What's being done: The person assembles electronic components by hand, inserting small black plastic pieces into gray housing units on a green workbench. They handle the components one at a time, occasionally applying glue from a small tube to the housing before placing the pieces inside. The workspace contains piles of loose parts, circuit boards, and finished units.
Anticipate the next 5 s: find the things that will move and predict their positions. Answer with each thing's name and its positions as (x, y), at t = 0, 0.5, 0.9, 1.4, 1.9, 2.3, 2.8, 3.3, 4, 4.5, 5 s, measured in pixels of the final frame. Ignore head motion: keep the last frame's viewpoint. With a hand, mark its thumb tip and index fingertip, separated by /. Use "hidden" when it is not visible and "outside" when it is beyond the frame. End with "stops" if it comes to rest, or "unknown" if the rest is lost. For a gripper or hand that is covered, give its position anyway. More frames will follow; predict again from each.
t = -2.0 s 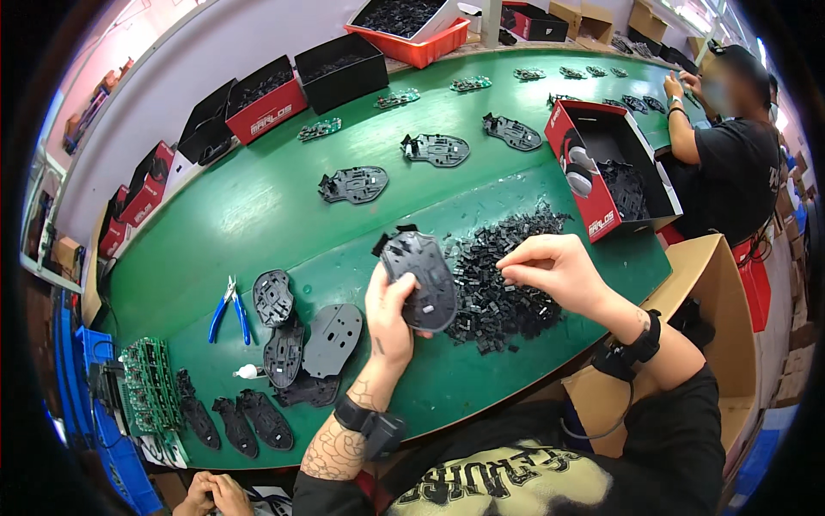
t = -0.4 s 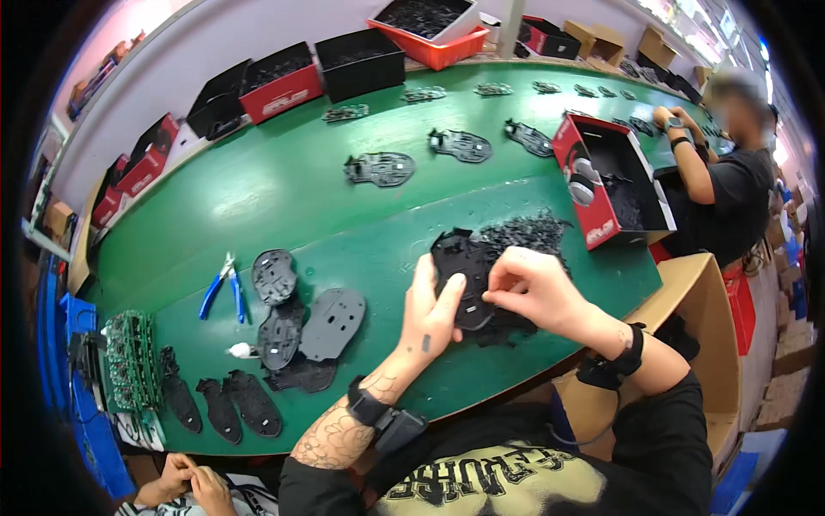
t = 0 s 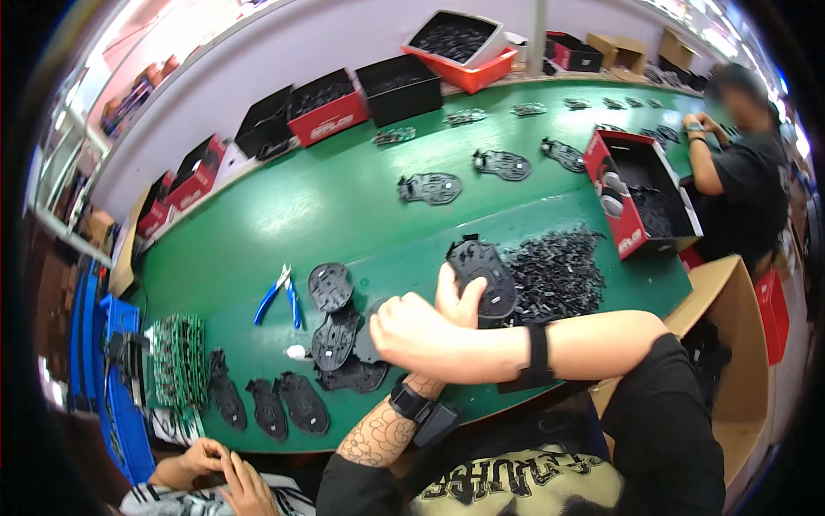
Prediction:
dark gray mouse housing: (485, 275) (452, 249) (482, 264) (460, 260) hidden hidden hidden hidden hidden hidden hidden
dark gray mouse housing: (369, 333) (478, 272) (517, 277) (492, 280) (495, 283) stops
left hand: (477, 280)/(466, 259) (464, 272)/(465, 253) (520, 301)/(494, 261) (494, 283)/(470, 252) (488, 286)/(456, 251) (493, 286)/(461, 247) (493, 284)/(461, 247) (497, 287)/(467, 247) stops
right hand: (395, 339)/(389, 323) (508, 277)/(514, 273) (538, 281)/(548, 289) (569, 282)/(569, 276) (562, 274)/(561, 272) (558, 269)/(549, 267) (555, 268)/(546, 264) (543, 282)/(535, 279) (535, 288)/(528, 281) (528, 307)/(529, 295) (529, 306)/(528, 300)

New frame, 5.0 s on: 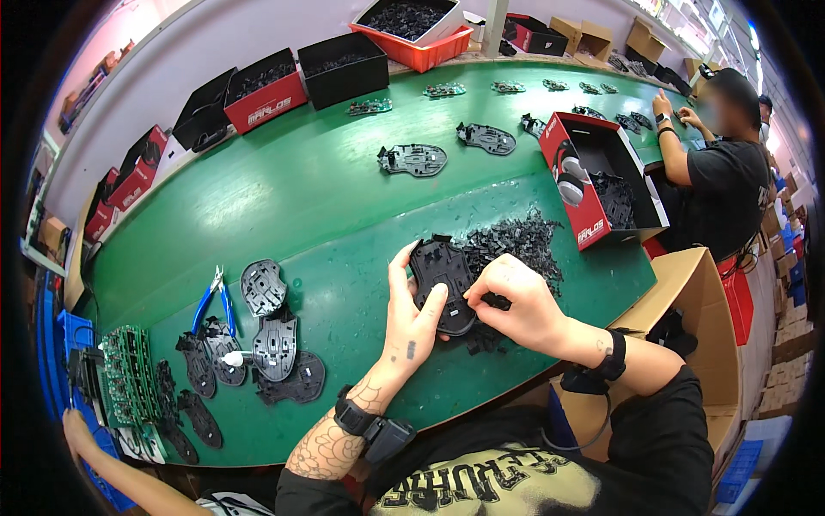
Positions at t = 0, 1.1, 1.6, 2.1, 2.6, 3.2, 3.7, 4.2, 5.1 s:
dark gray mouse housing: (442, 284) (437, 278) (442, 282) (443, 278) (459, 275) (423, 236) hidden hidden hidden
dark gray mouse housing: (263, 286) (263, 286) (263, 286) (263, 286) (263, 286) (263, 286) (243, 282) (474, 300) (447, 271)
left hand: (444, 285)/(413, 242) (436, 281)/(404, 243) (447, 288)/(410, 241) (466, 314)/(418, 240) (478, 312)/(428, 234) (439, 262)/(396, 226) (431, 255)/(396, 226) (435, 261)/(465, 248) (435, 276)/(406, 241)
right hand: (480, 305)/(480, 298) (473, 286)/(471, 268) (470, 301)/(473, 275) (473, 310)/(476, 281) (484, 308)/(490, 275) (307, 318)/(289, 284) (305, 290)/(282, 279) (519, 290)/(502, 287) (526, 244)/(523, 236)

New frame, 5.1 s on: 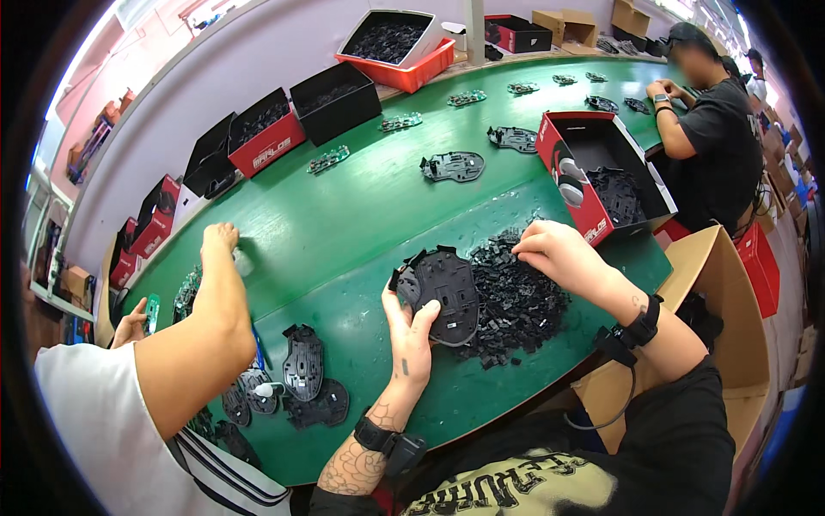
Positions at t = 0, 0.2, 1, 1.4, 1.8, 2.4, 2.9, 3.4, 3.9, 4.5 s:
dark gray mouse housing: (445, 295) (444, 294) (446, 294) (445, 295) (445, 294) (442, 293) (446, 295) (595, 151) hidden hidden
dark gray mouse housing: (303, 364) (303, 364) (303, 364) (303, 364) (303, 364) (303, 364) (303, 364) (303, 364) (303, 364) (323, 373)
left hand: (433, 302)/(405, 270) (436, 302)/(400, 271) (444, 305)/(397, 276) (443, 304)/(398, 274) (442, 304)/(400, 275) (439, 303)/(400, 276) (440, 313)/(395, 271) (430, 299)/(409, 267) (450, 294)/(440, 265) (482, 315)/(477, 288)
right hand: (522, 257)/(519, 250) (515, 271)/(506, 259) (483, 309)/(477, 301) (481, 314)/(479, 304) (478, 315)/(479, 307) (472, 313)/(470, 301) (461, 303)/(459, 293) (603, 149)/(608, 160) (559, 152)/(574, 131) (334, 378)/(305, 354)

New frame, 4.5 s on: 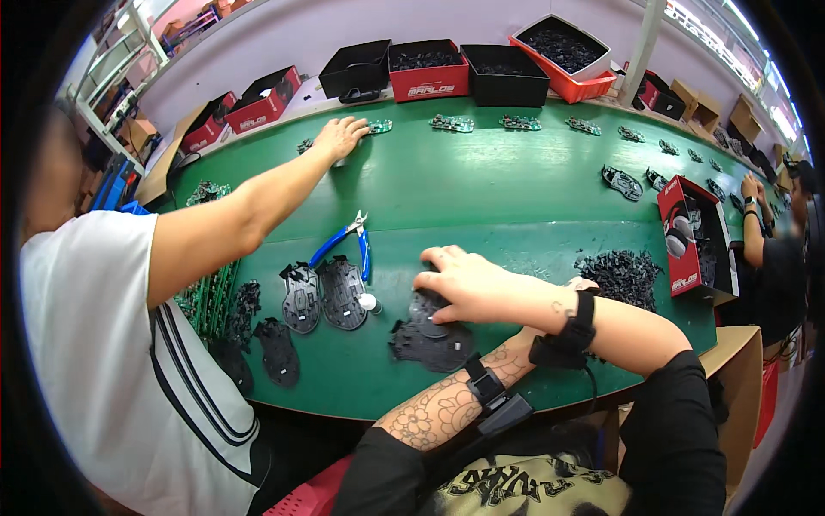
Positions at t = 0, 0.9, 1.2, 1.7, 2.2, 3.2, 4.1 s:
dark gray mouse housing: (431, 307) (598, 309) (576, 284) (577, 283) (579, 284) (585, 290) (586, 290)
left hand: (587, 313)/(591, 288) (593, 306)/(595, 290) (568, 278)/(574, 259) (572, 277)/(576, 260) (574, 278)/(577, 260) (586, 287)/(580, 272) (587, 288)/(582, 274)
right hand: (440, 316)/(421, 282) (631, 295)/(634, 272) (630, 296)/(630, 289) (634, 291)/(631, 281) (634, 286)/(634, 279) (617, 303)/(608, 297) (605, 316)/(607, 308)

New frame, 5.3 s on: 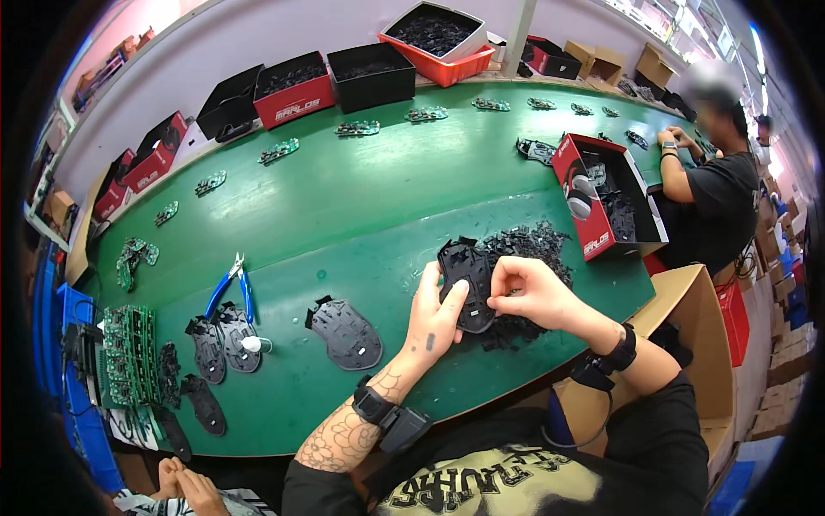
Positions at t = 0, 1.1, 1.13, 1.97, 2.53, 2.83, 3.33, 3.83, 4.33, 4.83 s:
dark gray mouse housing: (468, 283) (464, 273) (465, 272) (441, 257) (436, 248) (433, 255) (401, 249) (401, 252) (416, 258) (418, 259)
dark gray mouse housing: (344, 333) (344, 333) (344, 333) (348, 343) (463, 275) (465, 275) (434, 258) (436, 263) (453, 269) (454, 269)
left hand: (465, 281)/(460, 268) (485, 305)/(462, 278) (486, 304)/(463, 276) (445, 270)/(442, 264) (425, 266)/(446, 256) (467, 281)/(455, 254) (431, 260)/(428, 247) (435, 264)/(426, 246) (457, 279)/(435, 252) (456, 280)/(436, 255)
right hand: (491, 307)/(499, 294) (487, 305)/(497, 291) (489, 304)/(499, 291) (322, 313)/(319, 309) (460, 233)/(450, 228) (492, 232)/(487, 211) (474, 345)/(471, 337) (477, 325)/(474, 318) (485, 292)/(478, 283) (481, 298)/(480, 290)

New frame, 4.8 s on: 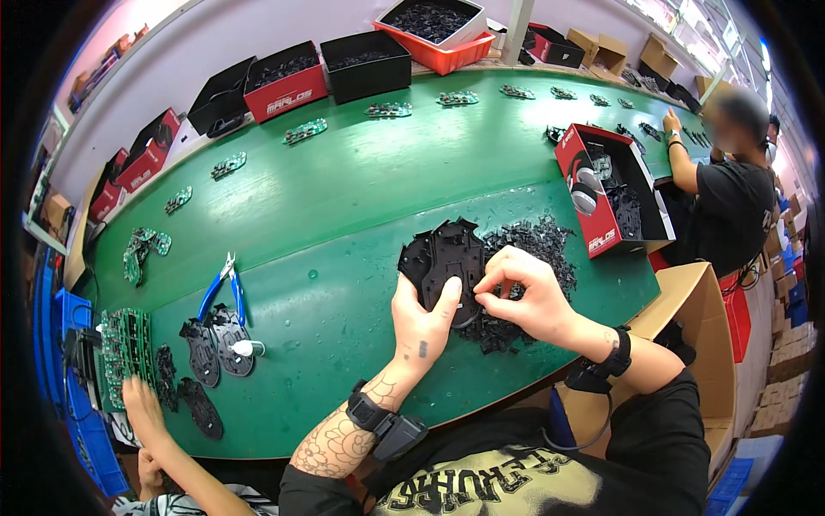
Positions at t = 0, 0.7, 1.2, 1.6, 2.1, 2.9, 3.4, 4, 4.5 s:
dark gray mouse housing: (415, 258) (410, 263) (422, 248) (425, 245) (420, 238) hidden hidden hidden hidden
small white glue tube: (245, 348) (245, 348) (245, 348) (245, 348) (245, 348) (245, 348) (245, 348) (275, 331) (418, 333)
dark gray mouse housing: (232, 342) (232, 342) (232, 342) (232, 342) (232, 342) (232, 342) (232, 342) (236, 336) (283, 355)
dark gray mouse housing: (202, 353) (202, 353) (202, 353) (202, 353) (202, 353) (202, 353) (202, 353) (205, 349) (239, 359)
dark gray mouse housing: (201, 408) (201, 408) (201, 408) (201, 408) (201, 408) (201, 408) (201, 408) (205, 403) (241, 417)
left hand: (455, 281)/(435, 253) (450, 280)/(434, 260) (468, 289)/(434, 250) (472, 300)/(430, 251) (471, 297)/(431, 249) (239, 426)/(238, 409) (236, 397)/(210, 385) (264, 383)/(233, 361) (320, 410)/(288, 384)
right hand: (482, 299)/(481, 292) (473, 302)/(481, 294) (485, 286)/(478, 274) (481, 294)/(482, 277) (487, 288)/(488, 269) (626, 176)/(630, 183) (420, 257)/(396, 216) (282, 347)/(275, 326) (417, 349)/(414, 313)

